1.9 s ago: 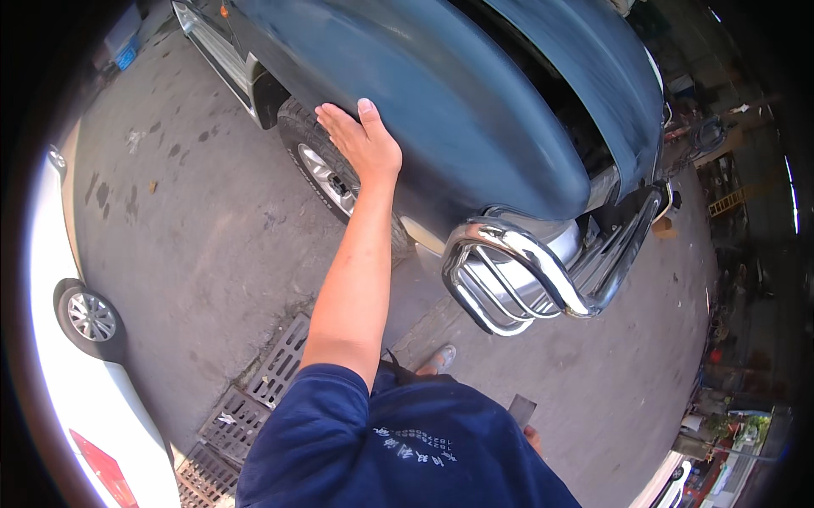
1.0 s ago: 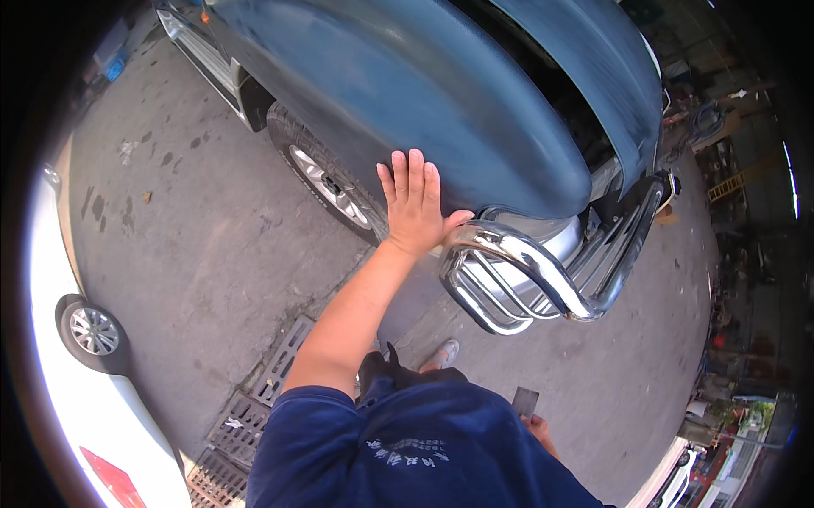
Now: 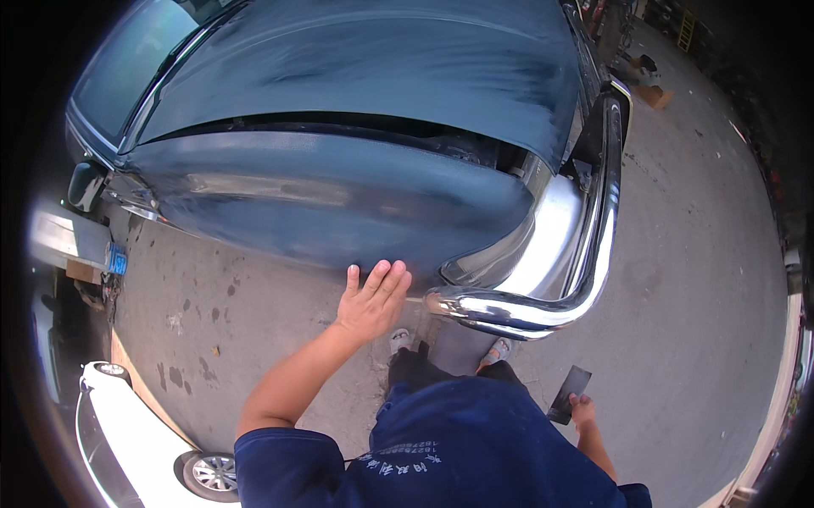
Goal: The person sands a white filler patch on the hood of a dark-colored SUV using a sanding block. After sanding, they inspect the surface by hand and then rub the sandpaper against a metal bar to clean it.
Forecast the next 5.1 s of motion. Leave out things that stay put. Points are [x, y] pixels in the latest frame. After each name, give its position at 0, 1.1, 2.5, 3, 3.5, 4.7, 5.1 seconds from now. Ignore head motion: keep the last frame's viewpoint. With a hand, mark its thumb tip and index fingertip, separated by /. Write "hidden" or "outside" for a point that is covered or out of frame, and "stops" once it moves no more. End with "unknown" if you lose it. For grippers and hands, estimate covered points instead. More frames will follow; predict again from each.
dark gray rectangular scraper: [570, 395] [310, 442] [302, 446] [307, 441] [303, 442] stops
left hand: [396, 296]/[404, 272] [393, 287]/[438, 287] [425, 302]/[468, 293] [394, 293]/[438, 288] unknown
right hand: [572, 395]/[573, 403] [311, 446]/[304, 442] [301, 450]/[295, 444] [305, 445]/[300, 440] [301, 446]/[296, 440] [307, 451]/[301, 445] [305, 452]/[299, 446]

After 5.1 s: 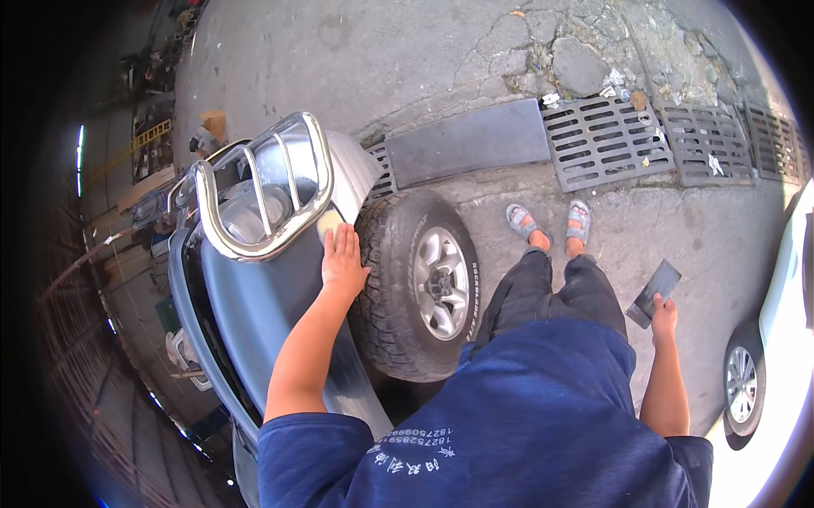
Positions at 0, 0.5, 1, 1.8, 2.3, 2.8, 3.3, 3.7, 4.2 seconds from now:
dark gray rectangular scraper: [654, 293] [651, 282] [662, 281] [645, 179] hidden hidden hidden [644, 135] [630, 132]
left hand: [367, 269]/[354, 233] [362, 286]/[348, 250] [373, 293]/[359, 258] [479, 329]/[500, 319] [435, 350]/[446, 346] [374, 390]/[338, 404] [389, 396]/[352, 413] [375, 392]/[339, 406] [378, 395]/[341, 405]
right hand: [658, 293]/[655, 301] [655, 284]/[654, 294] [665, 281]/[664, 292] [649, 186]/[655, 188] [642, 172]/[656, 175] [639, 164]/[654, 165] [646, 161]/[661, 161] [656, 151]/[670, 149] [648, 146]/[664, 144]

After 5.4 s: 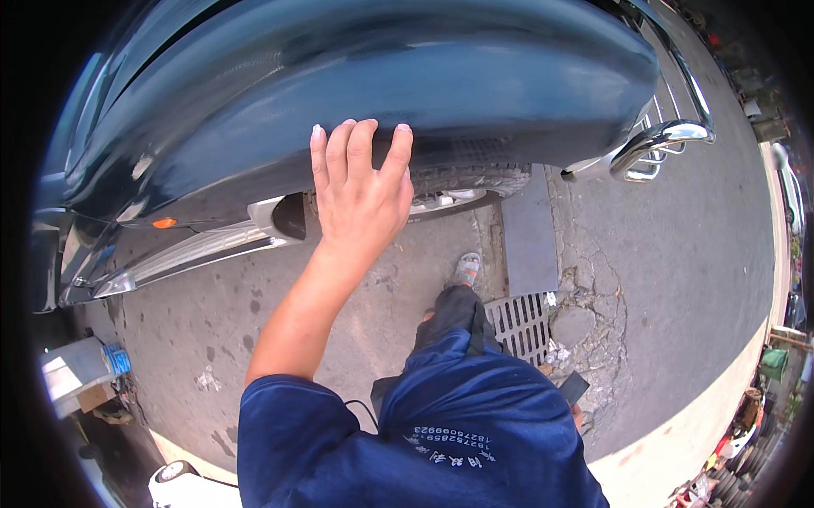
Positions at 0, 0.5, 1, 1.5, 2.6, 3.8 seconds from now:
dark gray rectangular scraper: [571, 390] [569, 391] [572, 382] [568, 375] [543, 395] [566, 372]
right hand: [565, 400]/[564, 411] [563, 402]/[562, 412] [566, 390]/[566, 401] [561, 387]/[559, 396] [535, 401]/[532, 407] [558, 378]/[555, 390]

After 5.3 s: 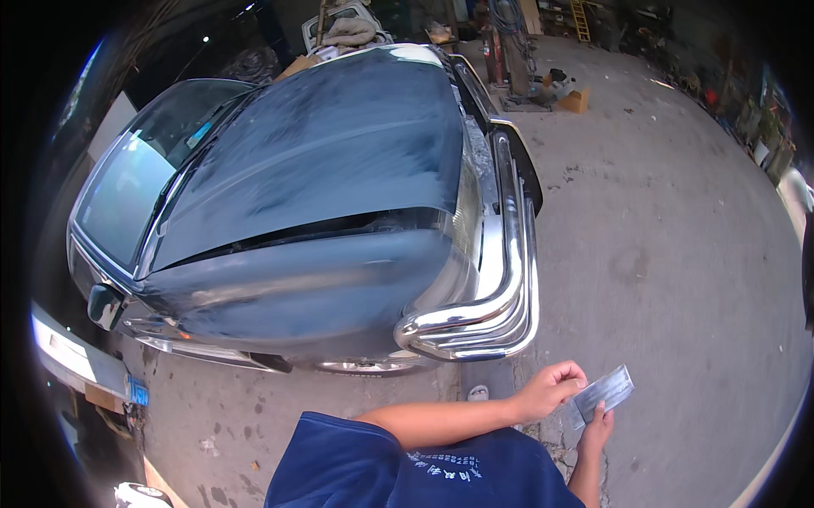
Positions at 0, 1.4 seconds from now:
dark gray rectangular scraper: [602, 395] [657, 292]
left hand: [581, 383]/[583, 386] [651, 308]/[646, 311]
right hand: [603, 405]/[596, 406] [657, 303]/[659, 311]

